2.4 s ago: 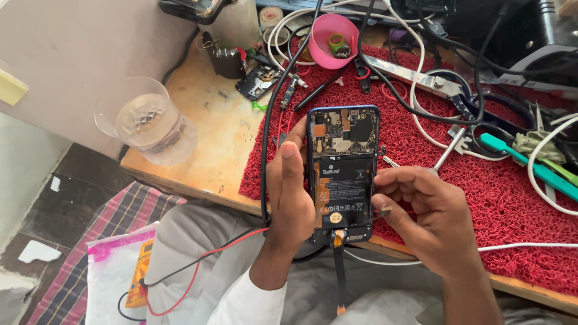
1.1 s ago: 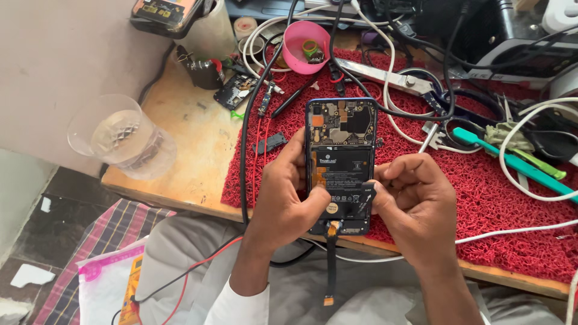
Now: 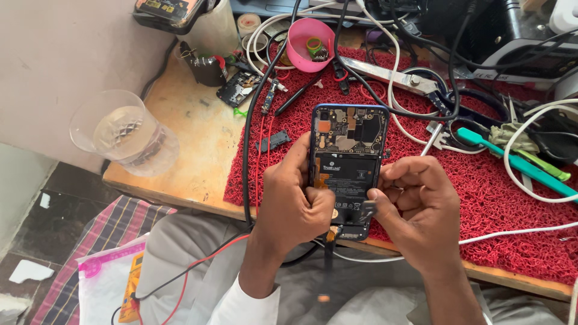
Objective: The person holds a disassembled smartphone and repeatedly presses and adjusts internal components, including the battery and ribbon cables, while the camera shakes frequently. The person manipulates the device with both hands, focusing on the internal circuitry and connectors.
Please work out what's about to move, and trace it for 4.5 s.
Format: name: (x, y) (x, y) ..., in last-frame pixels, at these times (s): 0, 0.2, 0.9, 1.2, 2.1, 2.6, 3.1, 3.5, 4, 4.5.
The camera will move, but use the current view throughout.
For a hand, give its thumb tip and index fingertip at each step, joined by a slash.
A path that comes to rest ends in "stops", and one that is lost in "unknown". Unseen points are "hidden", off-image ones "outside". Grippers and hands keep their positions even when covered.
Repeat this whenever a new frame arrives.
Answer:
disassembled blue smartphone: (348, 172) (348, 170) (349, 169) (349, 170) (352, 170) (379, 177) (383, 180) stops
left hand: (321, 187)/(324, 129) (324, 184)/(326, 126) (332, 184)/(326, 123) (333, 186)/(326, 124) (334, 187)/(333, 128) (331, 185)/(324, 166) (356, 192)/(347, 200) (359, 202)/(343, 204) (361, 198)/(327, 206) (360, 196)/(338, 200)
right hand: (374, 192)/(390, 173) (380, 190)/(399, 168) (380, 189)/(401, 168) (379, 190)/(399, 169) (384, 188)/(400, 141) (383, 183)/(392, 150) (385, 188)/(400, 153) stops

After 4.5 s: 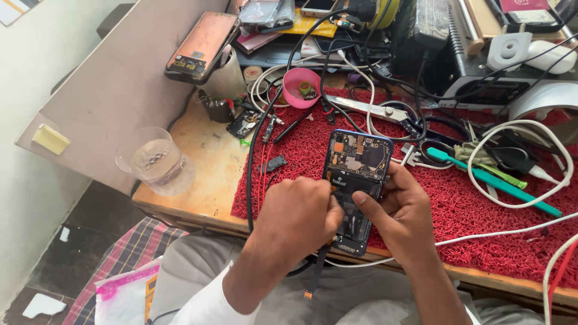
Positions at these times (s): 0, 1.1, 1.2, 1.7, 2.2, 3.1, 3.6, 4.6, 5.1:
disassembled blue smartphone: (354, 190) (352, 190) (352, 189) (348, 191) (350, 192) (351, 191) (333, 173) (348, 189) (357, 197)
left hand: (335, 203)/(319, 208) (332, 197)/(318, 205) (331, 198)/(318, 204) (330, 203)/(312, 206) (318, 192)/(311, 206) (335, 195)/(339, 191) (318, 170)/(322, 176) (336, 198)/(337, 189) (346, 210)/(340, 204)
right hand: (357, 196)/(366, 165) (354, 193)/(362, 164) (355, 193)/(363, 164) (354, 195)/(362, 163) (354, 193)/(361, 161) (361, 191)/(366, 163) (368, 196)/(353, 157) (362, 190)/(352, 183) (374, 185)/(359, 185)

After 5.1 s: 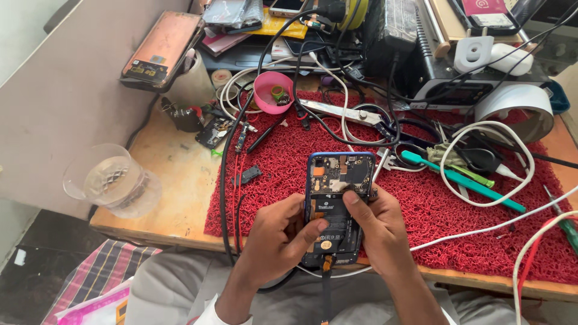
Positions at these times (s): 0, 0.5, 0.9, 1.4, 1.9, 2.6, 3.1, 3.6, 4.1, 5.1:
disassembled blue smartphone: (336, 209) (339, 212) (343, 221) (332, 223) (329, 220) (328, 220) (319, 214) stops
left hand: (325, 223)/(319, 216) (327, 229)/(320, 220) (327, 237)/(329, 224) (325, 227)/(329, 211) (320, 225)/(322, 205) (319, 224)/(319, 207) (305, 211)/(307, 190) (307, 212)/(307, 195) (314, 215)/(311, 194) (309, 213)/(308, 192)
right hand: (352, 195)/(338, 194) (354, 198)/(340, 195) (354, 199)/(340, 199) (337, 213)/(332, 209) (335, 214)/(327, 206) (334, 218)/(326, 207) (328, 220)/(321, 197) (329, 210)/(320, 201) (334, 202)/(324, 197) (363, 203)/(327, 190)

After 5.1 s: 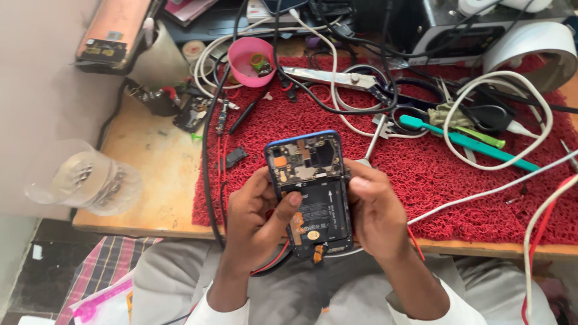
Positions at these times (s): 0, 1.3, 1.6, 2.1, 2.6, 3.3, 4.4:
disassembled blue smartphone: (311, 195) (317, 201) (318, 200) (319, 204) stops
left hand: (299, 196)/(296, 172) (305, 201)/(298, 170) (306, 201)/(298, 170) (308, 205)/(301, 174) (308, 208)/(298, 177) stops
right hand: (358, 179)/(318, 167) (338, 182)/(324, 171) (337, 181)/(324, 174) (342, 187)/(325, 168) (348, 194)/(329, 173) (350, 195)/(331, 172) (347, 191)/(327, 172)

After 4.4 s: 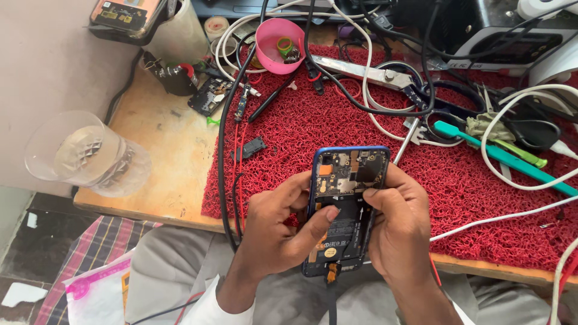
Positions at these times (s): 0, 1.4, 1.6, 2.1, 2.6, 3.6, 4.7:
disassembled blue smartphone: (343, 210) (341, 208) (341, 208) (338, 207) (336, 206) (296, 175) (334, 205)
left hand: (331, 210)/(324, 170) (328, 209)/(321, 168) (328, 208)/(320, 168) (328, 208)/(318, 168) (324, 204)/(317, 170) (279, 172)/(275, 145) (321, 204)/(319, 169)
right hand: (373, 194)/(353, 172) (372, 195)/(356, 167) (371, 192)/(356, 167) (369, 190)/(353, 168) (377, 196)/(351, 165) (315, 236)/(327, 142) (332, 197)/(324, 183)

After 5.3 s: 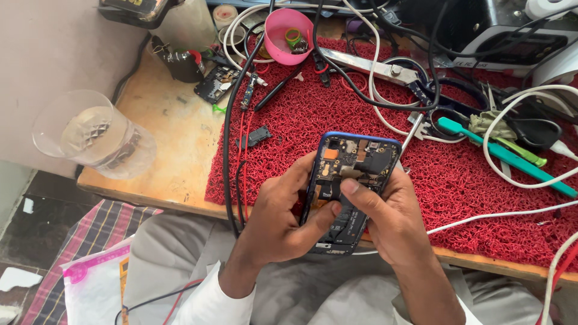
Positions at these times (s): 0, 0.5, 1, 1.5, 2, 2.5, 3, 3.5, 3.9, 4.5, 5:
disassembled blue smartphone: (347, 193) (350, 195) (353, 197) (338, 206) (343, 205) (344, 204) (341, 205) stops
left hand: (337, 206)/(330, 152) (337, 211)/(332, 152) (335, 203)/(331, 154) (318, 187)/(320, 176) (325, 190)/(324, 170) (324, 192)/(327, 171) (318, 199)/(321, 173) (316, 200)/(319, 180) (320, 197)/(319, 180) (318, 196)/(322, 184) (322, 197)/(325, 181)
right hand: (349, 184)/(343, 169) (343, 186)/(339, 175) (344, 185)/(342, 176) (334, 206)/(330, 187) (335, 209)/(334, 186) (334, 202)/(334, 185) (330, 209)/(331, 186) (326, 213)/(324, 189) (323, 208)/(323, 187) (323, 212)/(324, 187) (327, 216)/(334, 180)

